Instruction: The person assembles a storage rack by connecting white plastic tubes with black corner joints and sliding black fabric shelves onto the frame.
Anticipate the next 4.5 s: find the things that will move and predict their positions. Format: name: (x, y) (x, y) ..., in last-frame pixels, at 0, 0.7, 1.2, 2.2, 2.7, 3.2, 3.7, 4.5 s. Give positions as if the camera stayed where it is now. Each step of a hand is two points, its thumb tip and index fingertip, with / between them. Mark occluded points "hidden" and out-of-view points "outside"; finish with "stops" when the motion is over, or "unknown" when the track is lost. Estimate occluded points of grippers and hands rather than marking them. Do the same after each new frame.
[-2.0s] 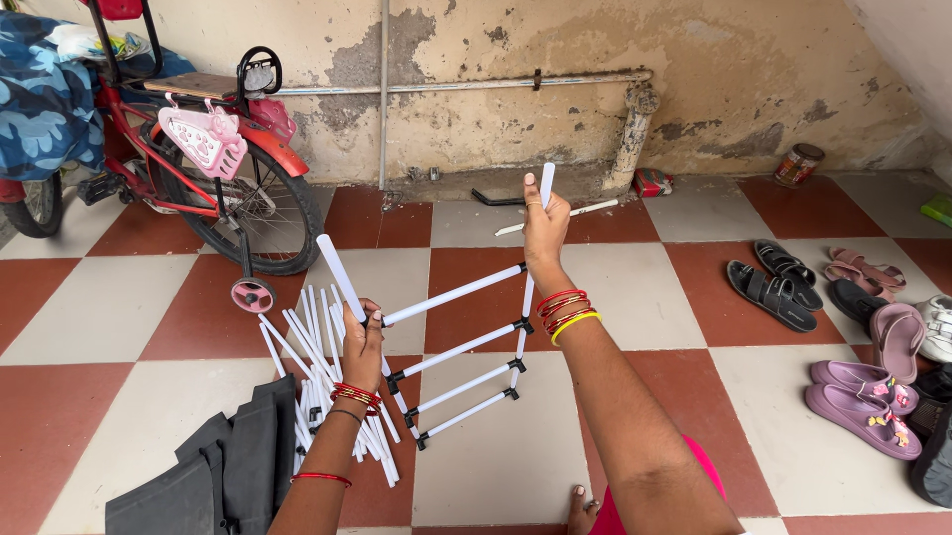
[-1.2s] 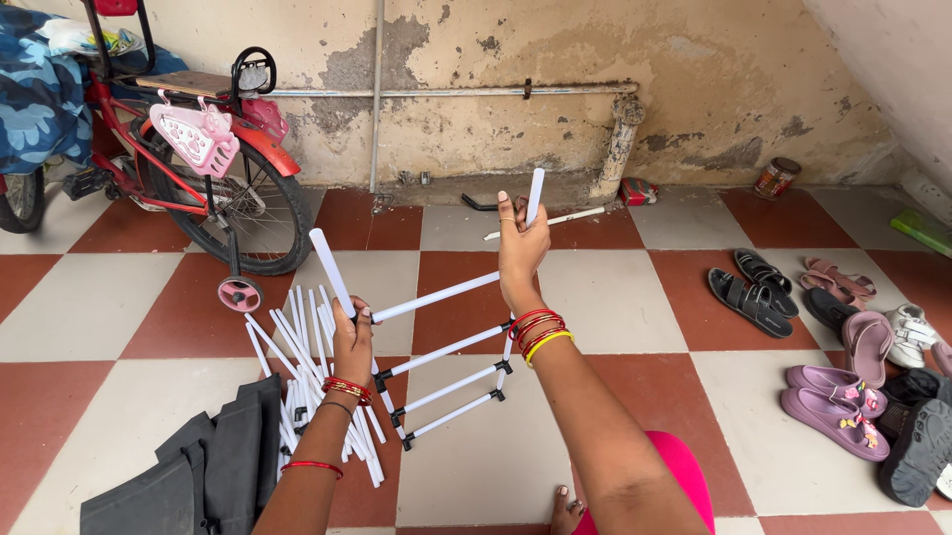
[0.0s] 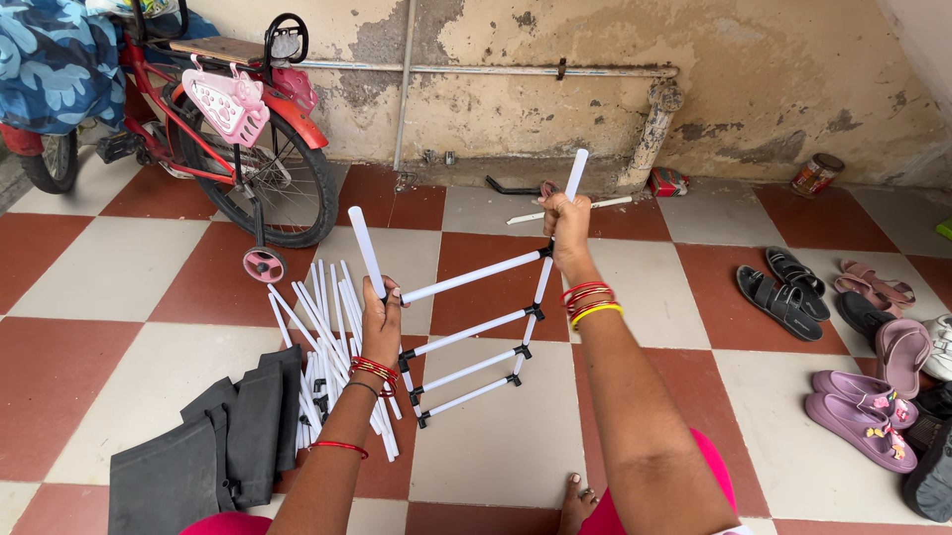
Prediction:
white tube rack frame: (469, 327) (463, 330) (479, 325) (485, 317) (476, 313) (474, 309) (472, 308) (479, 305)
left hand: (396, 289)/(395, 288) (399, 288)/(396, 287) (399, 288)/(396, 287) (374, 365)/(377, 351) (381, 404)/(385, 390) (380, 436)/(376, 429) (375, 450)/(365, 436) (365, 450)/(366, 438)
right hand: (547, 198)/(558, 214) (513, 271)/(539, 271) (401, 353)/(415, 329) (401, 352)/(404, 344) (400, 346)/(403, 337) (401, 344)/(407, 337) stops

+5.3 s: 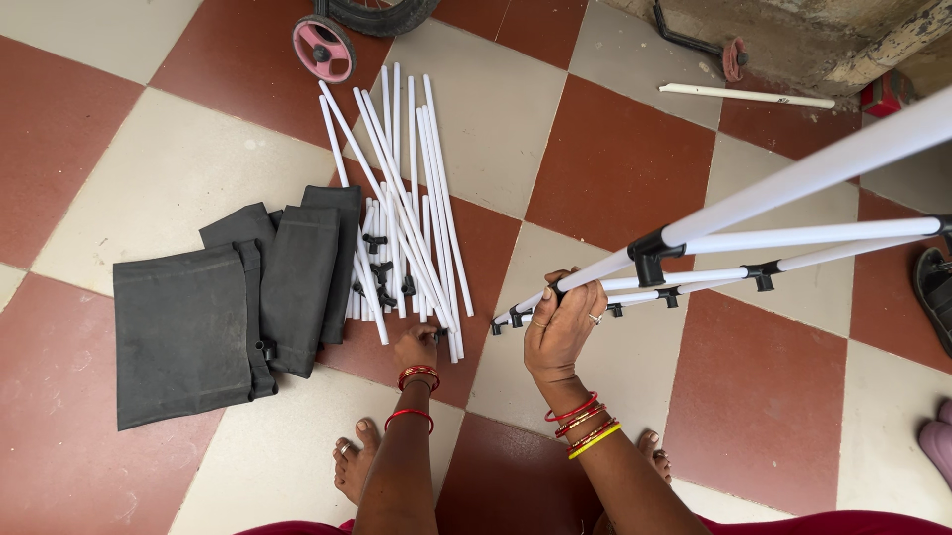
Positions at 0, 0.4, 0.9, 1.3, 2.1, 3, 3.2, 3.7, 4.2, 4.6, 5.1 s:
white tube rack frame: (692, 273) (700, 278) (691, 281) (678, 283) (650, 281) (694, 304) (698, 326) (672, 311) (669, 308) (667, 305) (674, 309)
black corner joint: (437, 333) (440, 338) (450, 334) (464, 298) (613, 143) (640, 143) (635, 141) (629, 129) (703, 87) outside (804, 3)
left hand: (429, 337)/(432, 330) (451, 345)/(441, 331) (445, 333)/(444, 322) (462, 296)/(450, 291) (609, 124)/(595, 99) (596, 109)/(595, 130) (595, 107)/(597, 122) (602, 108)/(602, 109) (580, 101)/(587, 107) (575, 119)/(580, 96) (572, 104)/(591, 97)
right hand: (548, 291)/(552, 280) (549, 297)/(554, 284) (542, 300)/(548, 287) (532, 300)/(541, 285) (497, 334)/(536, 275) (565, 294)/(565, 273) (689, 203)/(676, 216) (637, 109)/(609, 107) (715, 89)/(695, 47) (802, 26)/outside (790, 52)/outside

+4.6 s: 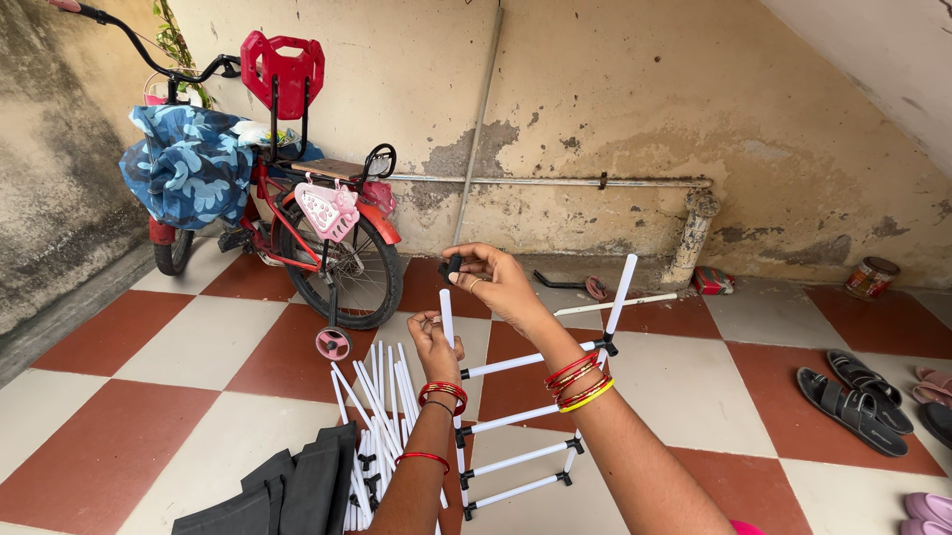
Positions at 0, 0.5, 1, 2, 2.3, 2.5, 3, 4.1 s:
black corner joint: (451, 267) (441, 276) (438, 273) (435, 277) (438, 280) (439, 284) (442, 289) (440, 299)
left hand: (436, 326)/(435, 316) (432, 320)/(439, 316) (430, 318)/(433, 315) (430, 323)/(431, 314) (429, 321)/(432, 313) (429, 321)/(432, 314) (426, 318)/(431, 317) (449, 319)/(459, 329)
right hand: (453, 279)/(446, 255) (447, 287)/(427, 267) (450, 282)/(426, 266) (444, 276)/(428, 265) (441, 280)/(430, 268) (441, 284)/(431, 270) (436, 283)/(440, 266) (427, 283)/(442, 271)

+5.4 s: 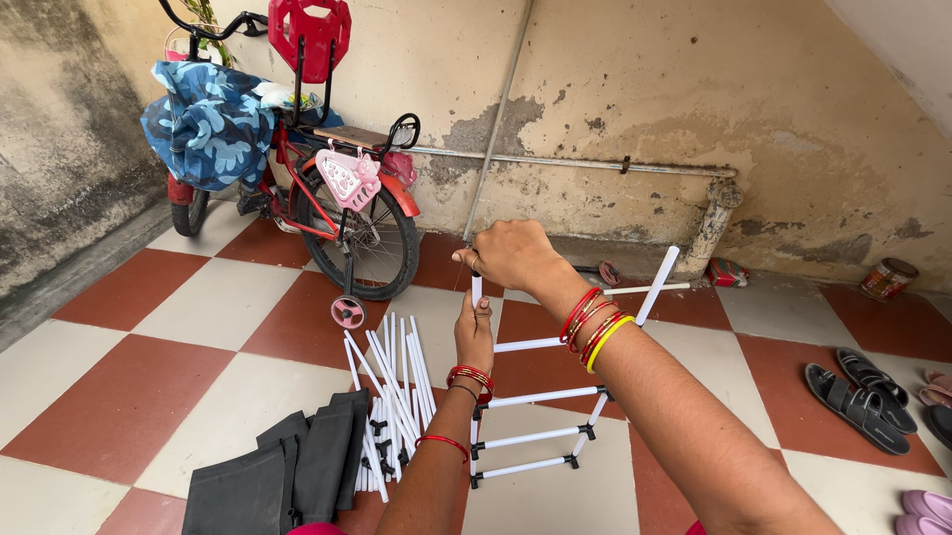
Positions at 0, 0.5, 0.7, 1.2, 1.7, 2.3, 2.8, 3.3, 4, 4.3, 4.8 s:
white tube rack frame: (544, 392) (544, 392) (544, 391) (543, 391) (545, 390) (542, 392) (553, 391) (561, 391) stops
black corner joint: (476, 269) (479, 265) (482, 269) (479, 274) (477, 263) (483, 261) (476, 261) (477, 264) (477, 271) (485, 266) (517, 265)
left hand: (481, 297)/(487, 297) (482, 299)/(487, 301) (483, 299)/(487, 299) (482, 301)/(487, 289) (481, 294)/(487, 312) (481, 296)/(492, 305) (478, 293)/(484, 313) (452, 320)/(468, 304) (479, 419)/(479, 399) (478, 417)/(479, 406) (469, 420)/(467, 408)
right hand: (456, 257)/(496, 261) (476, 258)/(470, 248) (472, 258)/(475, 248) (465, 260)/(483, 250) (510, 276)/(507, 262) (462, 281)/(473, 244) (506, 321)/(506, 297) (511, 385)/(496, 334) (518, 403)/(505, 342) (511, 417)/(520, 360) (499, 427)/(495, 397)

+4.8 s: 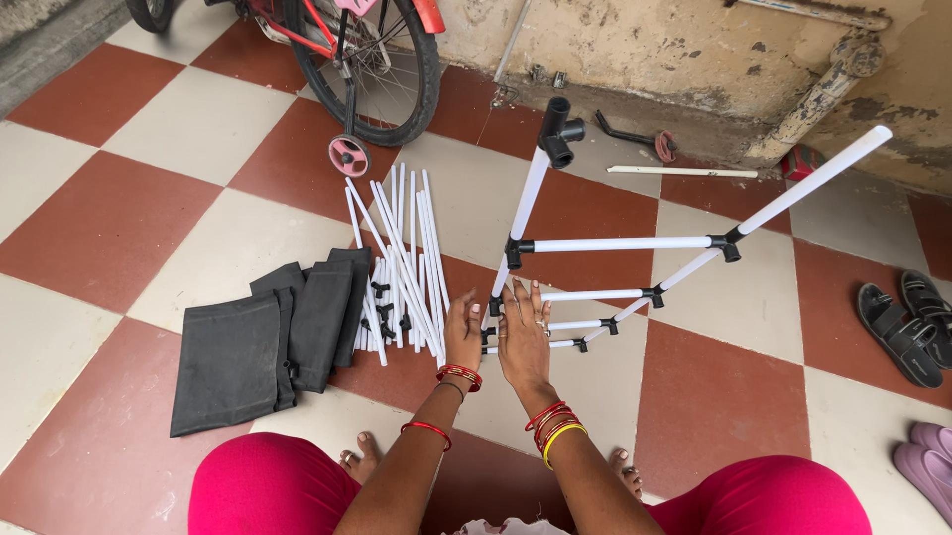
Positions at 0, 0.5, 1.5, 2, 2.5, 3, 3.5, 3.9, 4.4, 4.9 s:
black corner joint: (559, 132) (615, 139) hidden hidden (723, 159) (598, 145) (539, 135) (508, 135) stops
black corner joint: hidden (403, 320) (410, 325) (412, 332) (418, 334) (438, 288) (490, 194) (520, 177) (509, 176) (520, 179)
left hand: (474, 305)/(473, 292) (434, 339)/(438, 320) (410, 348)/(410, 333) (414, 344)/(407, 329) (414, 330)/(411, 335) (426, 284)/(429, 291) (471, 188)/(478, 196) (494, 164)/(512, 174) (479, 164)/(496, 177) (483, 165)/(506, 186)
right hand: (508, 319)/(507, 287) (506, 326)/(510, 288) (512, 320)/(518, 287) (516, 321)/(522, 288) (509, 322)/(513, 285) (512, 339)/(511, 284) (492, 355)/(508, 280) (491, 357)/(503, 281) (526, 277)/(538, 298) (526, 198)/(538, 175)

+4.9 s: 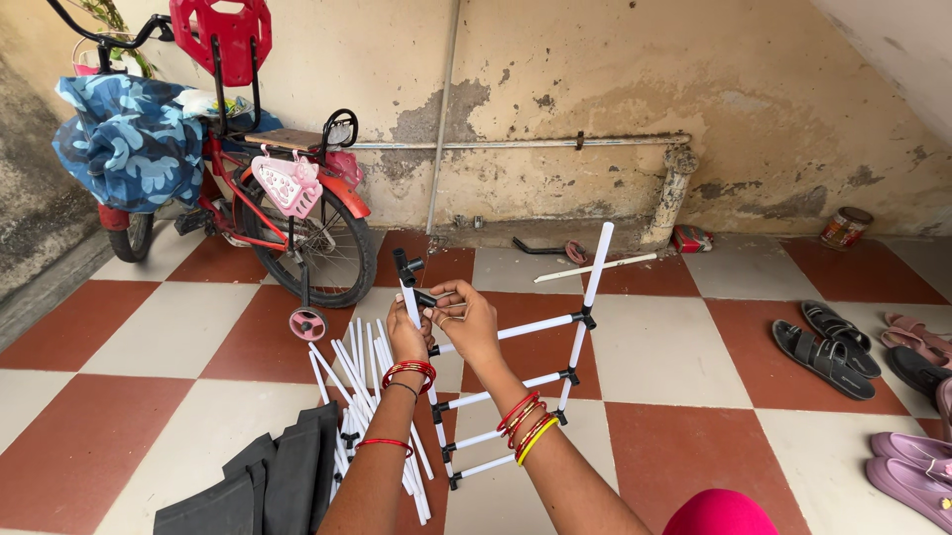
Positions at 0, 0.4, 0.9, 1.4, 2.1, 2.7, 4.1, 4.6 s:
white tube rack frame: (518, 383) (497, 388) stops
black corner joint: (425, 300) (436, 290) (502, 234) (573, 212) (589, 218) (584, 226) (589, 229) (589, 236)
left hand: (396, 296)/(418, 308) (395, 298)/(405, 298) (389, 301)/(400, 300) (381, 302)/(398, 300) (382, 300)/(401, 300) (383, 301)/(402, 302) (382, 304)/(400, 308) (383, 305)/(401, 310)
right hand: (428, 314)/(433, 294) (442, 295)/(447, 280) (511, 231)/(515, 216) (579, 202)/(580, 190) (592, 208)/(588, 195) (596, 210)/(595, 206) (586, 220)/(604, 209) (581, 213)/(600, 224)

